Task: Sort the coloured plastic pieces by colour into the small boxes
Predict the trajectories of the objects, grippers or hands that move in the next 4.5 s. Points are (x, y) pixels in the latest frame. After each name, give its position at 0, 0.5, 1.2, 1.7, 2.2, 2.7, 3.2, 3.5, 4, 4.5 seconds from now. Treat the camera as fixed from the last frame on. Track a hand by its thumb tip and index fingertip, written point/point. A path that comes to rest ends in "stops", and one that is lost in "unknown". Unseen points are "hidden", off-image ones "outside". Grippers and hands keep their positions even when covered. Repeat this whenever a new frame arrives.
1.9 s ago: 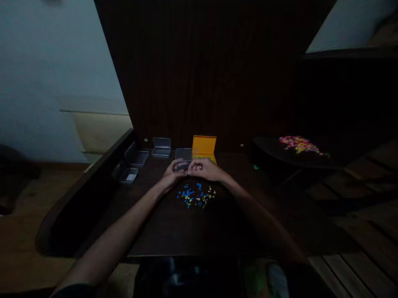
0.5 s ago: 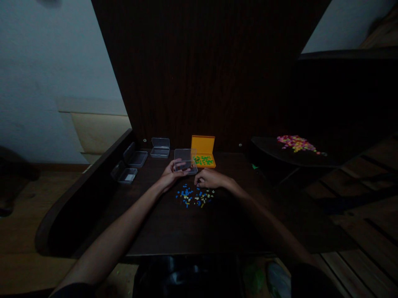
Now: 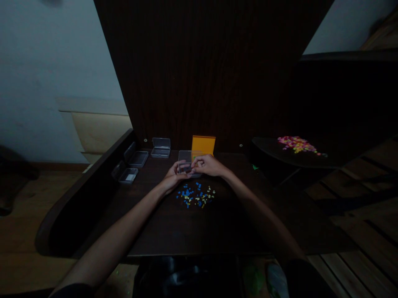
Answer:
right hand: (193, 171)/(192, 169) (197, 168)/(194, 167) (211, 194)/(209, 193) (212, 196)/(209, 195) (214, 195)/(210, 194) (213, 196)/(212, 196) (211, 197)/(208, 196) (211, 190)/(208, 192) (201, 177)/(196, 178) (204, 175)/(196, 176)

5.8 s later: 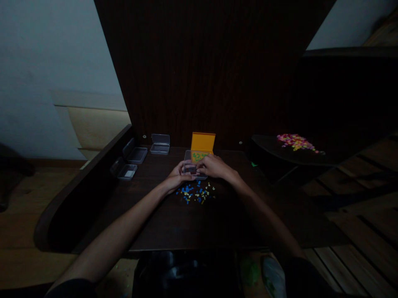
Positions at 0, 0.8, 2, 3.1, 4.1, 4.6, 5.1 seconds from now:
right hand: (200, 170)/(196, 171) (198, 167)/(196, 170) (207, 172)/(204, 173) (202, 176)/(200, 179) (201, 175)/(198, 176) stops

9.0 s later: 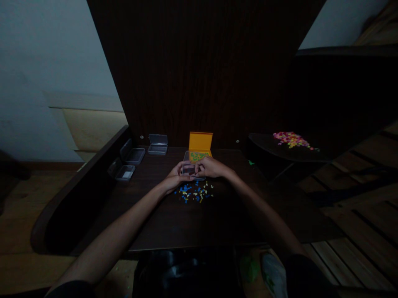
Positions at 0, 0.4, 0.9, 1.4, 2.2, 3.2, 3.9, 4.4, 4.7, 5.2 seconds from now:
right hand: (198, 177)/(197, 174) (200, 173)/(197, 173) (206, 194)/(205, 194) (208, 191)/(205, 193) (209, 193)/(206, 194) (199, 175)/(197, 175) (193, 191)/(188, 192) (192, 190)/(191, 192) (190, 179)/(187, 180) (189, 170)/(186, 168)

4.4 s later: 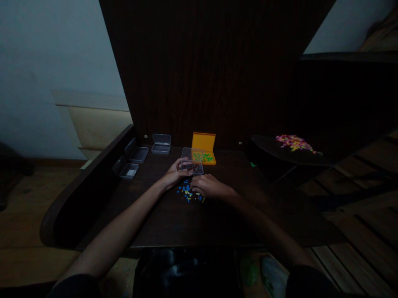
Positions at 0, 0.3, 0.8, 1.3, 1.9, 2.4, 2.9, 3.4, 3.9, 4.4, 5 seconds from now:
right hand: (194, 190)/(193, 191) (192, 179)/(189, 180) (192, 170)/(189, 168) (197, 176)/(193, 176) (194, 189)/(194, 188) (196, 175)/(193, 175) (192, 166)/(190, 166) (198, 175)/(196, 176) (196, 187)/(192, 185) (195, 184)/(194, 186) (189, 166)/(188, 167)

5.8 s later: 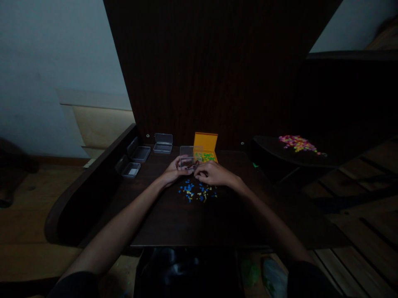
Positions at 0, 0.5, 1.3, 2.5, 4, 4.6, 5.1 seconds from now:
clear plastic hinged box: (190, 160) (182, 157) (181, 158) (186, 162) stops
left hand: (192, 173)/(188, 158) (183, 171)/(180, 156) (182, 174)/(178, 158) (188, 177)/(183, 163) stops
right hand: (198, 177)/(194, 178) (193, 182)/(189, 181) (192, 183)/(189, 182) (195, 167)/(193, 168) (195, 169)/(188, 174) (193, 175)/(187, 176) (191, 171)/(188, 172)

